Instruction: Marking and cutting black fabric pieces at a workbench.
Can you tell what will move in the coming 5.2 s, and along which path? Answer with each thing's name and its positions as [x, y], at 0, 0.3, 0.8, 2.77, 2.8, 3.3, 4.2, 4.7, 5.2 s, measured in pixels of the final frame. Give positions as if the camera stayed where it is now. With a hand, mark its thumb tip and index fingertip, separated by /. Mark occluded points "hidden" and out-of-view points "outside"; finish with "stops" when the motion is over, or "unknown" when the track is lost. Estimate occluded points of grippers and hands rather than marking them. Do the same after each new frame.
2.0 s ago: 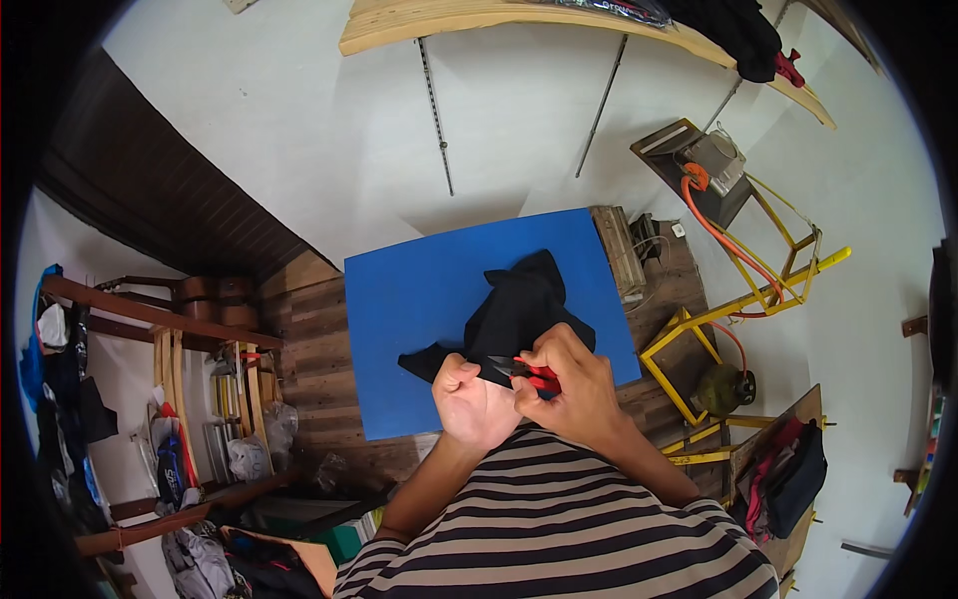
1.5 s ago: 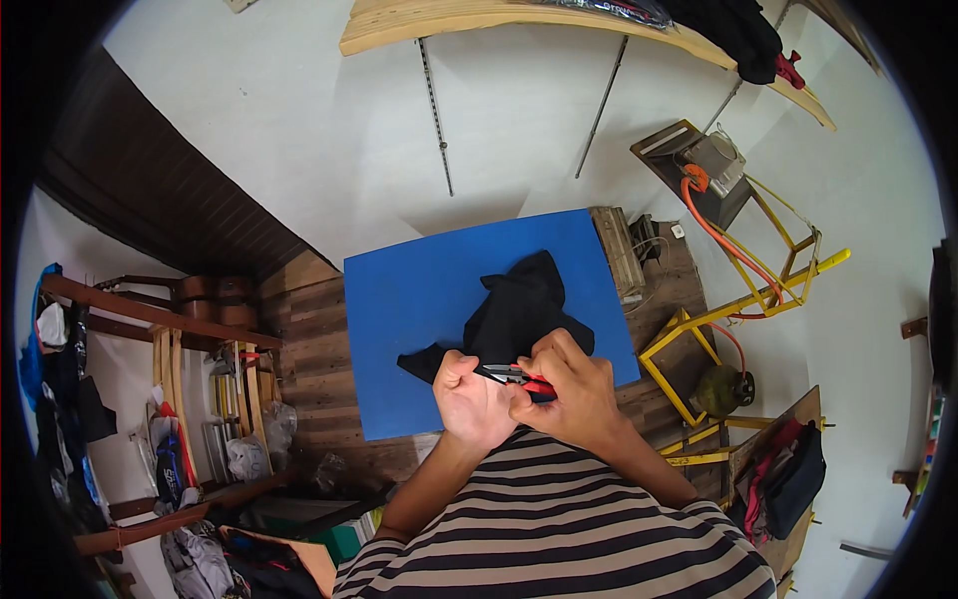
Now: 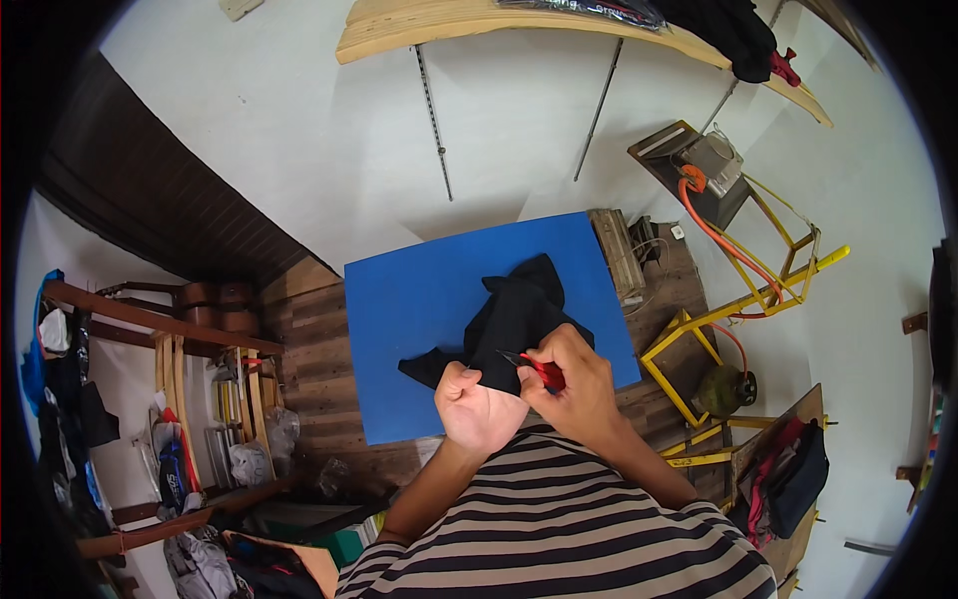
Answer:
black fabric garment: [513, 317] [524, 332] [527, 340] [584, 378] [589, 378] [588, 359] [588, 367] stops
red thread snips: [537, 368] [607, 279] [605, 279] [639, 308] [639, 307] [635, 304] [618, 325] [619, 332] [619, 343]
left hand: [465, 372]/[511, 324] [473, 364]/[526, 328] [493, 353]/[521, 310] [568, 312]/[583, 311] [566, 309]/[583, 306] [558, 311]/[562, 339] [556, 311]/[589, 325] stops
right hand: [526, 369]/[543, 354] [578, 281]/[572, 270] [582, 284]/[579, 283] [595, 323]/[591, 315] [599, 321]/[595, 314] [590, 317]/[591, 310] [607, 340]/[620, 312] [612, 346]/[623, 320] [609, 354]/[628, 332]

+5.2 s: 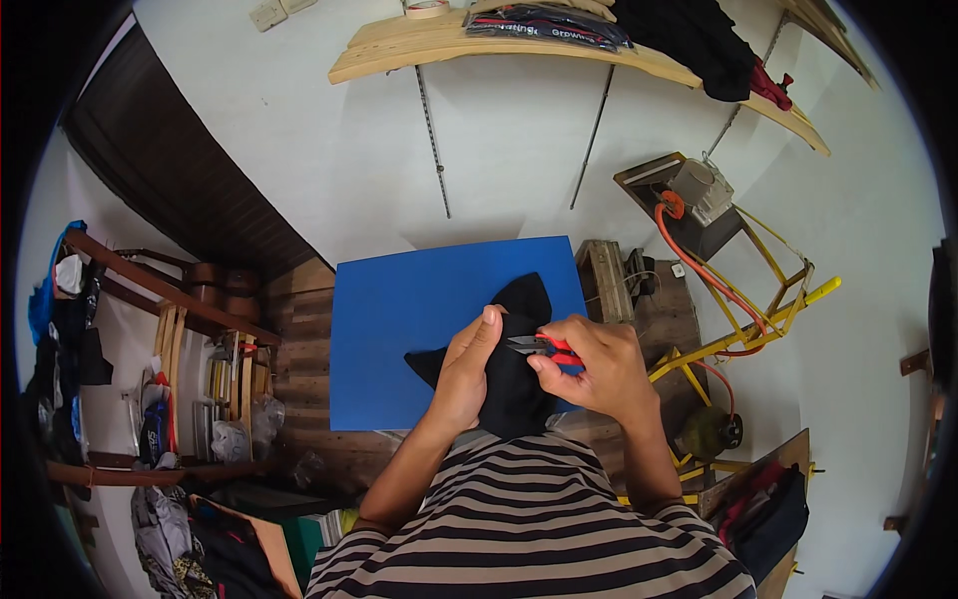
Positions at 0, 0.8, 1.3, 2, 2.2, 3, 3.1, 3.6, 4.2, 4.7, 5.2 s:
black fabric garment: [512, 374] [501, 380] [499, 385] [505, 345] [505, 341] [497, 342] [497, 343] [503, 367] [513, 354] [496, 357] [498, 340]
red thread snips: [545, 349] [537, 361] [534, 363] [528, 370] [526, 367] [523, 368] [521, 371] [551, 320] [568, 287] [534, 339] [531, 357]
left hand: [486, 306]/[516, 324] [483, 306]/[500, 339] [488, 310]/[492, 347] [480, 294]/[508, 310] [478, 291]/[511, 307] [465, 288]/[504, 303] [463, 289]/[502, 301] [475, 294]/[498, 310] [497, 349]/[514, 328] [473, 375]/[500, 322] [479, 387]/[500, 322]
right hand: [535, 359]/[555, 339] [528, 372]/[543, 346] [523, 375]/[540, 350] [516, 381]/[535, 356] [514, 378]/[534, 355] [514, 379]/[533, 359] [509, 380]/[530, 359] [515, 325]/[533, 322] [539, 279]/[555, 293] [525, 349]/[543, 332] [517, 371]/[533, 351]

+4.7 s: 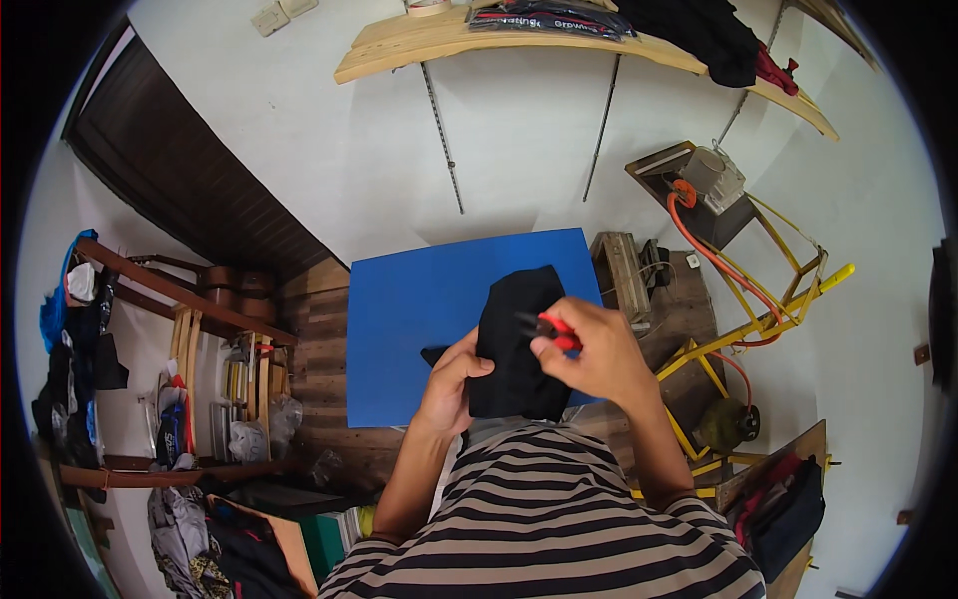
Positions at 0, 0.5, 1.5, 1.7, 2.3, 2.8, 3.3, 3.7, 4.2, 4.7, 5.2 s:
black fabric garment: [512, 347] [514, 331] [518, 327] [515, 322] [514, 314] [510, 314] [510, 311] [512, 310] [517, 308] [516, 307] [463, 320]
red thread snips: [549, 329] [546, 347] [549, 351] [545, 353] [538, 350] [532, 352] [528, 354] [530, 355] [529, 358] [529, 360] [558, 334]
left hand: [489, 366]/[515, 313] [495, 378]/[515, 312] [499, 365]/[511, 292] [496, 358]/[510, 288] [480, 338]/[509, 290] [474, 334]/[506, 286] [473, 322]/[503, 283] [472, 317]/[499, 290] [474, 308]/[498, 293] [471, 310]/[496, 293] [403, 291]/[426, 258]
right hand: [541, 340]/[558, 322] [534, 362]/[549, 341] [539, 365]/[553, 345] [535, 367]/[548, 348] [526, 369]/[541, 345] [522, 375]/[539, 352] [515, 377]/[542, 355] [516, 373]/[545, 357] [519, 374]/[547, 358] [519, 380]/[545, 360] [532, 338]/[557, 339]

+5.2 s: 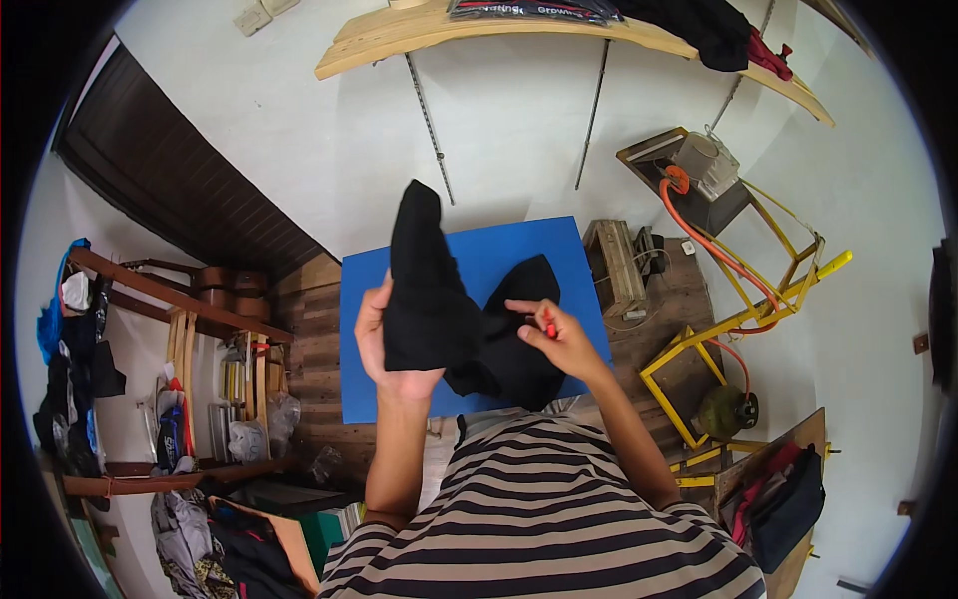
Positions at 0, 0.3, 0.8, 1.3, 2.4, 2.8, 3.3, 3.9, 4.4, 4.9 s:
black fabric garment: [449, 314] [410, 299] [349, 290] [343, 257] [464, 331] [451, 321] [423, 313] [449, 290] [489, 333] [479, 341]
red thread snips: [549, 325] [522, 348] [508, 271] [542, 167] [610, 341] [599, 309] [587, 296] [683, 260] [630, 275] [618, 312]
left hand: [388, 286]/[409, 252] [295, 255]/[312, 223] [234, 239]/[249, 212] [129, 257]/[139, 217] [437, 381]/[419, 362] [515, 380]/[513, 364] [469, 334]/[467, 332] [370, 249]/[370, 244] [467, 303]/[467, 256] [484, 289]/[479, 299]
right hand: [523, 329]/[548, 330] [495, 367]/[525, 357] [471, 279]/[498, 273] [501, 190]/[524, 178] [594, 332]/[594, 338] [584, 307]/[590, 303] [572, 289]/[576, 293] [641, 261]/[645, 248] [591, 274]/[598, 260] [565, 327]/[575, 289]

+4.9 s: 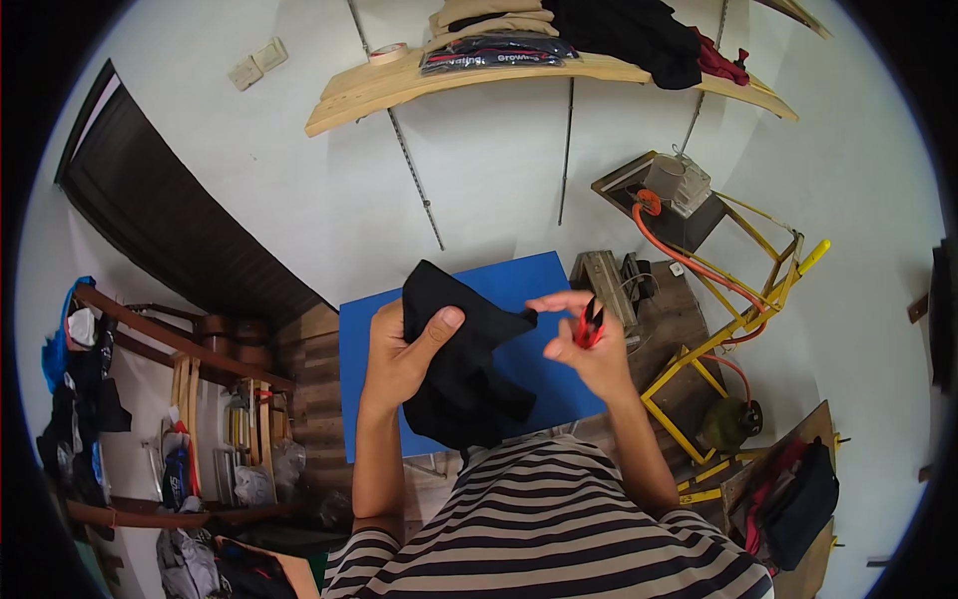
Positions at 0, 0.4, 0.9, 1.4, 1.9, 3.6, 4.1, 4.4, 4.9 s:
black fabric garment: [461, 359] [473, 352] [483, 305] [485, 362] [499, 380] [487, 369] [486, 374] [486, 376] [499, 368]
red thread snips: [588, 323] [580, 345] [654, 223] [579, 293] [536, 320] [539, 354] [533, 361] [531, 370] [566, 315]
left hand: [460, 312]/[459, 323] [460, 302]/[461, 312] [461, 225]/[454, 201] [410, 401]/[386, 375] [498, 398]/[489, 380] [485, 408]/[509, 362] [481, 414]/[508, 363] [483, 417]/[510, 363] [499, 409]/[509, 380]
right hand: [541, 343]/[547, 307] [536, 350]/[547, 333] [601, 217]/[596, 207] [539, 279]/[547, 258] [499, 339]/[498, 306] [524, 360]/[544, 348] [521, 369]/[541, 356] [517, 372]/[533, 358] [536, 321]/[542, 333]

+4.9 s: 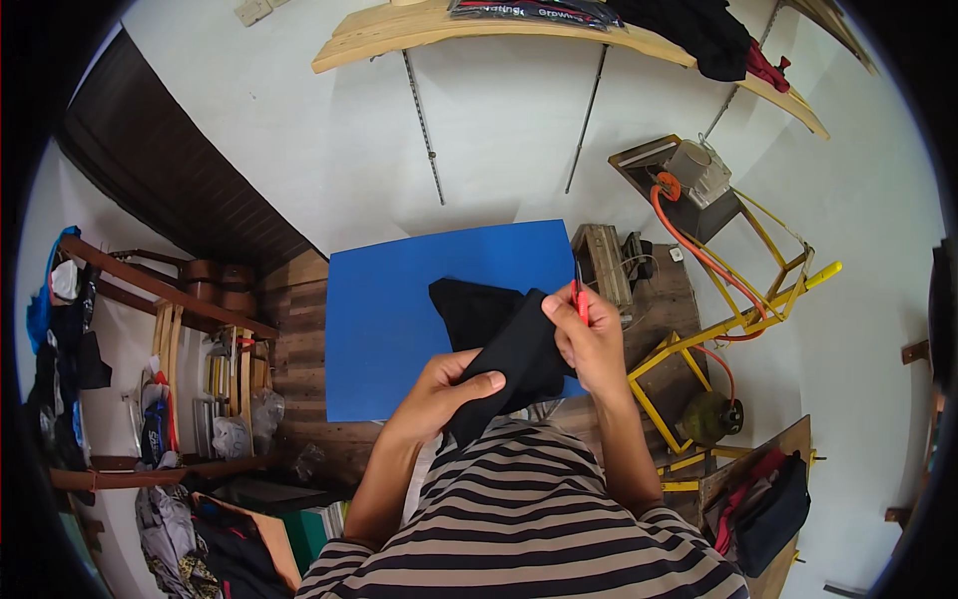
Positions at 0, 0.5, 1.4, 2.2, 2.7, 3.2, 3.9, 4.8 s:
black fabric garment: [501, 347] [489, 351] [479, 347] [471, 340] [463, 338] [463, 341] [486, 346] [475, 332]
red thread snips: [581, 299] [542, 283] [522, 324] [514, 329] [509, 340] [503, 353] [548, 287] [515, 323]
left hand: [497, 391]/[509, 360] [441, 362]/[479, 334] [437, 364]/[478, 331] [439, 360]/[481, 327] [443, 357]/[482, 328] [440, 362]/[476, 335] [443, 357]/[485, 324] [441, 350]/[472, 310]
right hand: [548, 301]/[552, 315] [516, 282]/[524, 297] [513, 331]/[528, 317] [505, 336]/[523, 320] [499, 345]/[510, 324] [489, 358]/[504, 340] [521, 290]/[527, 296] [505, 326]/[525, 310]

